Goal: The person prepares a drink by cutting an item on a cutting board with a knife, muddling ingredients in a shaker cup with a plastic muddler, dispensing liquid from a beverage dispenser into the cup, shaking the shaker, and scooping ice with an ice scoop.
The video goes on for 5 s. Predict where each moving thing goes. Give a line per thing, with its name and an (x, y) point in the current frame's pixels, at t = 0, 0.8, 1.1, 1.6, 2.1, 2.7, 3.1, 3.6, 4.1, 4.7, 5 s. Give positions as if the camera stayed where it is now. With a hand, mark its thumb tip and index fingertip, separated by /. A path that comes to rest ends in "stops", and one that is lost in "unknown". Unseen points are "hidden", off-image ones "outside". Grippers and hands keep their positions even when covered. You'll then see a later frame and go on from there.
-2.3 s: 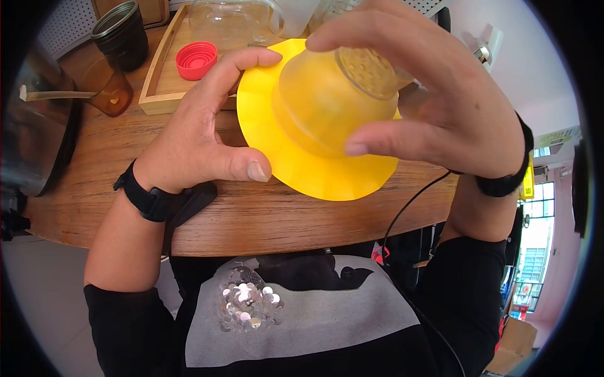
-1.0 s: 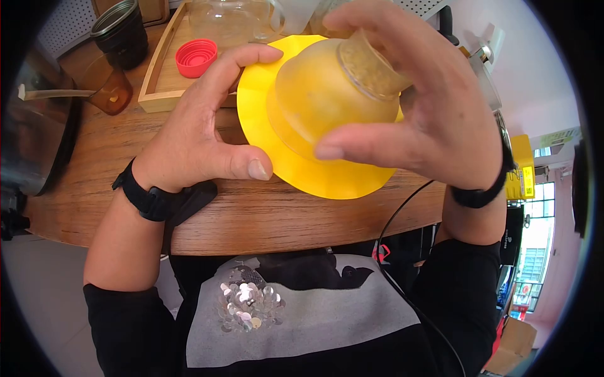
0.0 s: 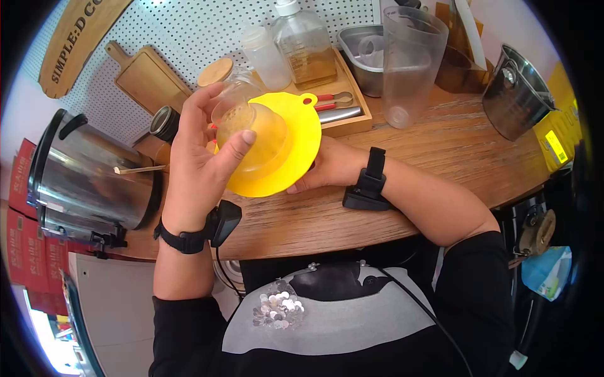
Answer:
clear plastic shaker strainer lid: (249, 132) (255, 127) (259, 123) (255, 121) (257, 119) (255, 117) (256, 119) (254, 124) (251, 122) (248, 125) (255, 163)
yellow funnel: (268, 145) (273, 143) (272, 139) (272, 140) (268, 138) (264, 138) (264, 139) (263, 139) (264, 140) (260, 145) (277, 179)
left hand: (252, 131)/(224, 87) (247, 123)/(226, 87) (259, 132)/(232, 84) (257, 124)/(234, 84) (250, 135)/(257, 89) (259, 119)/(234, 97) (261, 121)/(243, 89) (253, 128)/(243, 84) (237, 142)/(262, 105) (244, 140)/(259, 99) (245, 185)/(266, 133)
right hand: (288, 192)/(272, 143) (303, 176)/(304, 94) (299, 170)/(302, 95) (301, 156)/(301, 100) (301, 133)/(291, 124) (295, 123)/(283, 101) (294, 126)/(288, 101) (294, 127)/(288, 102) (295, 128)/(287, 103) (286, 179)/(264, 137) (302, 199)/(273, 161)

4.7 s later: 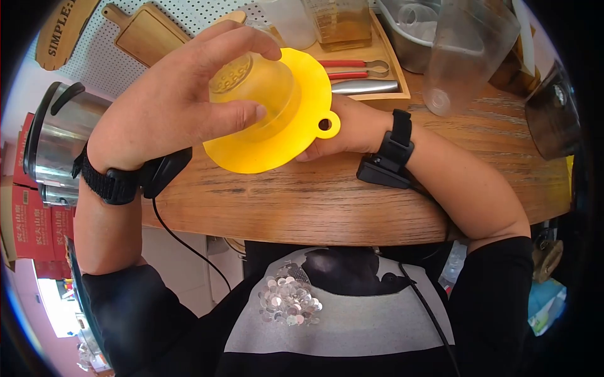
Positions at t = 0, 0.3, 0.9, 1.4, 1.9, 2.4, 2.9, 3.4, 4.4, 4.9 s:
clear plastic shaker strainer lid: (253, 92) (257, 148) (258, 132) (262, 121) (259, 133) (269, 135) (268, 135) (268, 133) (268, 134) (272, 124)
yellow funnel: (270, 115) (288, 160) (290, 158) (283, 158) (281, 156) (288, 155) stops
left hand: (246, 112)/(270, 59) (242, 174)/(273, 107) (278, 190)/(278, 71) (229, 180)/(259, 107) (238, 170)/(273, 97) (278, 192)/(258, 86) (274, 192)/(257, 88) (267, 211)/(256, 84) (263, 199)/(266, 82) (264, 187)/(284, 72)
right hand: (298, 160)/(276, 105) (315, 187)/(285, 135) (324, 110)/(302, 82) (322, 111)/(299, 84) (320, 111)/(292, 77) (320, 112)/(293, 79) (322, 114)/(298, 81) (319, 113)/(299, 82) (322, 114)/(300, 84) (325, 117)/(304, 89)

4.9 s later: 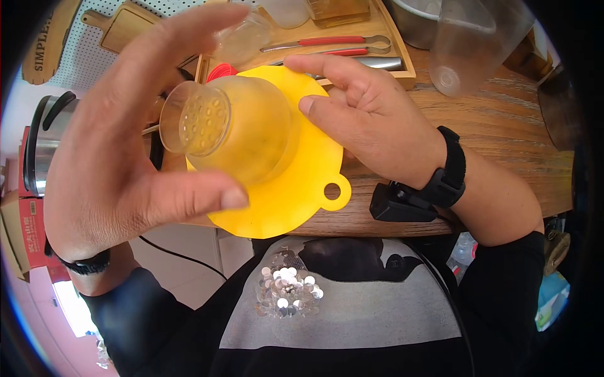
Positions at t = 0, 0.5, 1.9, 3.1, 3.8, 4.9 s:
clear plastic shaker strainer lid: (232, 127) (235, 136) (237, 157) (231, 139) (238, 136) (233, 141)
left hand: (233, 194)/(239, 64) (235, 243)/(259, 87) (222, 225)/(250, 119) (240, 235)/(268, 95) (243, 215)/(216, 74) (237, 231)/(215, 75)

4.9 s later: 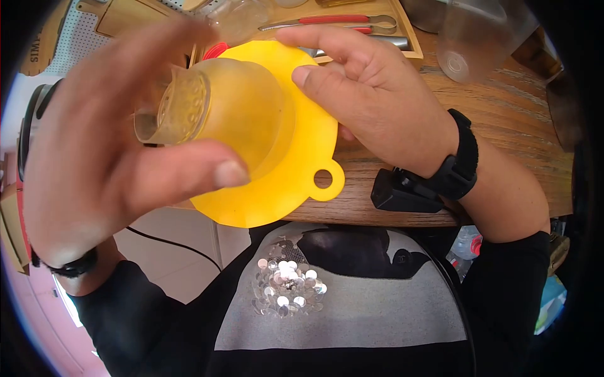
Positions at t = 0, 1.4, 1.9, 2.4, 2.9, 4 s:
clear plastic shaker strainer lid: (217, 113) (213, 133) (213, 134) (217, 133) (221, 138) (231, 90)
yellow funnel: (259, 136) (255, 141) (254, 141) (255, 140) (258, 145) (260, 149)
left hand: (221, 216)/(202, 43) (213, 244)/(242, 73) (215, 219)/(250, 62) (219, 218)/(256, 63) (221, 197)/(242, 58) (42, 224)/(30, 181)
right hand: (304, 74)/(281, 54) (300, 78)/(277, 57) (298, 77)/(275, 58) (299, 79)/(276, 59) (297, 72)/(258, 61) (279, 77)/(268, 45)

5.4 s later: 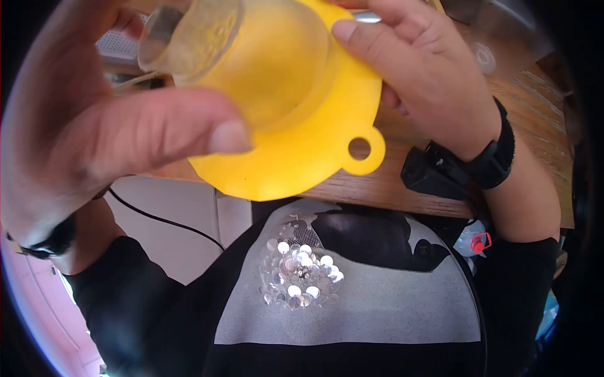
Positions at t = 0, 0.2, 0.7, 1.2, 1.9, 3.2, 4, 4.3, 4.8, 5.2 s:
clear plastic shaker strainer lid: (245, 57) (249, 61) (222, 47) (254, 52) (242, 72) (251, 72) (272, 53) (263, 58) (254, 57) (280, 45)
yellow funnel: (281, 100) (289, 94) (260, 83) (286, 91) (289, 97) (295, 101) (316, 95) (308, 98) (295, 95) (296, 90)
left hand: (197, 162)/outside (252, 138)/outside (225, 124)/outside (253, 147)/outside (243, 138)/outside (221, 151)/(257, 6) (265, 104)/outside (256, 112)/outside (215, 122)/outside (244, 189)/outside
right hand: (336, 22)/outside (367, 18)/outside (323, 4)/outside (351, 31)/(308, 9) (356, 35)/(298, 11) (360, 33)/(307, 4) (379, 34)/(310, 10) (380, 38)/(309, 4) (365, 31)/(309, 7) (365, 38)/(314, 10)

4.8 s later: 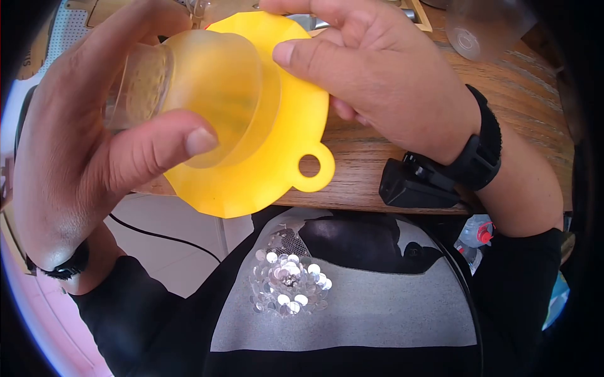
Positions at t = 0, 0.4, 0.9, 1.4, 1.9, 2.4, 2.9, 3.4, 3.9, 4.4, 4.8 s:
clear plastic shaker strainer lid: (192, 92) (192, 87) (186, 99) (189, 112) (190, 120) (191, 123) (180, 116) (172, 106) (171, 103) (169, 98) (164, 100)
yellow funnel: (242, 117) (243, 112) (240, 120) (238, 131) (239, 134) (239, 136) (229, 131) (216, 127) (216, 121) (210, 113) (206, 119)
left hand: (165, 158)/(156, 21) (179, 215)/(186, 8) (195, 202)/outside (190, 195)/(203, 40) (186, 209)/(193, 48) (179, 200)/(186, 52) (174, 196)/(172, 34) (159, 169)/(152, 44) (156, 164)/(151, 42) (141, 141)/(135, 41) (151, 173)/(138, 32)
right hand: (292, 41)/(249, 26) (294, 48)/(257, 27) (295, 53)/(244, 34) (286, 45)/(241, 23) (282, 57)/(234, 34) (278, 66)/(228, 38) (266, 57)/(226, 40) (257, 46)/(202, 45) (259, 38)/(213, 38) (237, 47)/(199, 42) (227, 60)/(196, 47)

